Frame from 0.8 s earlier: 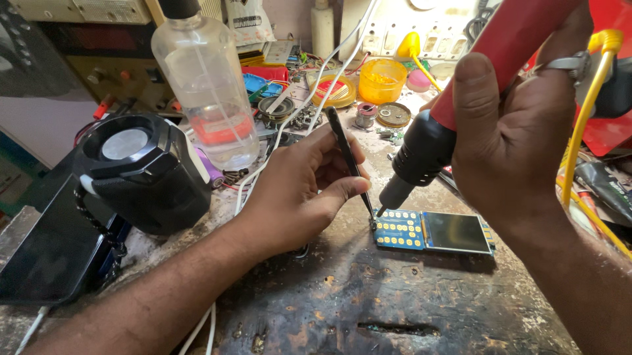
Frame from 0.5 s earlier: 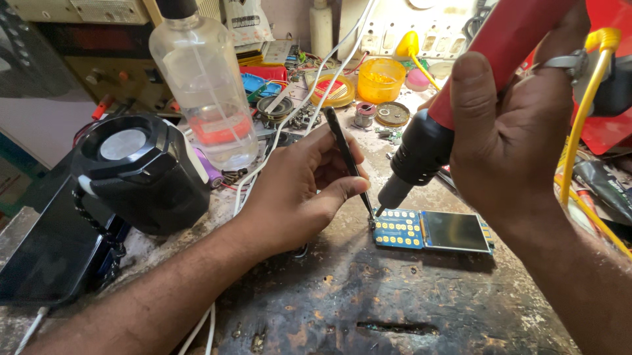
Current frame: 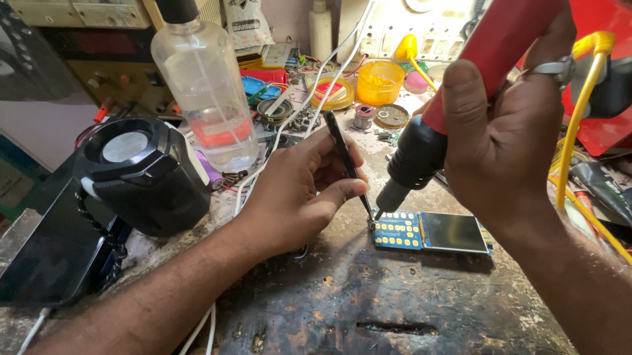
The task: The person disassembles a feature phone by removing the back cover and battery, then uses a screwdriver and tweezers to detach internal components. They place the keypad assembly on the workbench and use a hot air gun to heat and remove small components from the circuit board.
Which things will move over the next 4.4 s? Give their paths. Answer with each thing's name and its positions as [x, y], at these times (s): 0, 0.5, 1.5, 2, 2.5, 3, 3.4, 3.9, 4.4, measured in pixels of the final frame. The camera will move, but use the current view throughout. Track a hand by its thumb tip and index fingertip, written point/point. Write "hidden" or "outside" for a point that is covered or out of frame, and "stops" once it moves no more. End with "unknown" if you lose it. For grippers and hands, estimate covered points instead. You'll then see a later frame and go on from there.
red and black hot air gun: [453, 104] [454, 102] [453, 96] [465, 100] [462, 106] [465, 109] [469, 108] [473, 111] [474, 111]
left hand: [363, 189]/[355, 166] [360, 188]/[352, 164] [358, 178]/[354, 151] [366, 178]/[361, 148] [367, 182]/[361, 152] [369, 182]/[361, 153] [366, 179]/[360, 152] stops
right hand: [462, 82]/[535, 14] [468, 84]/[529, 21] [465, 66]/[510, 23] [490, 79]/[562, 6] [486, 86]/[543, 24] [491, 90]/[531, 41] [499, 91]/[523, 53] [513, 92]/[525, 67] [513, 89]/[522, 77]

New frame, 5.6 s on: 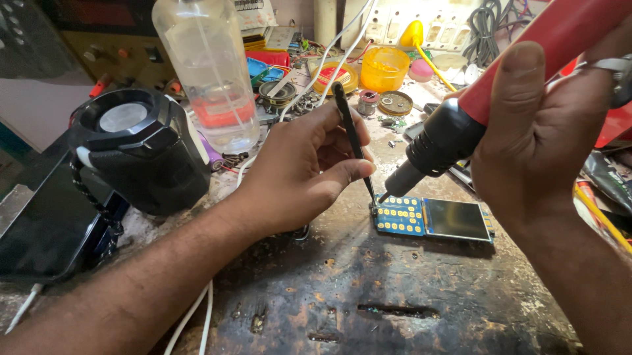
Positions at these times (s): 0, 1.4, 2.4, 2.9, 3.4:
right hand: [520, 78]/[525, 65] [511, 73]/[507, 65] [512, 70]/[531, 42] [507, 68]/[517, 52] [510, 73]/[550, 31]

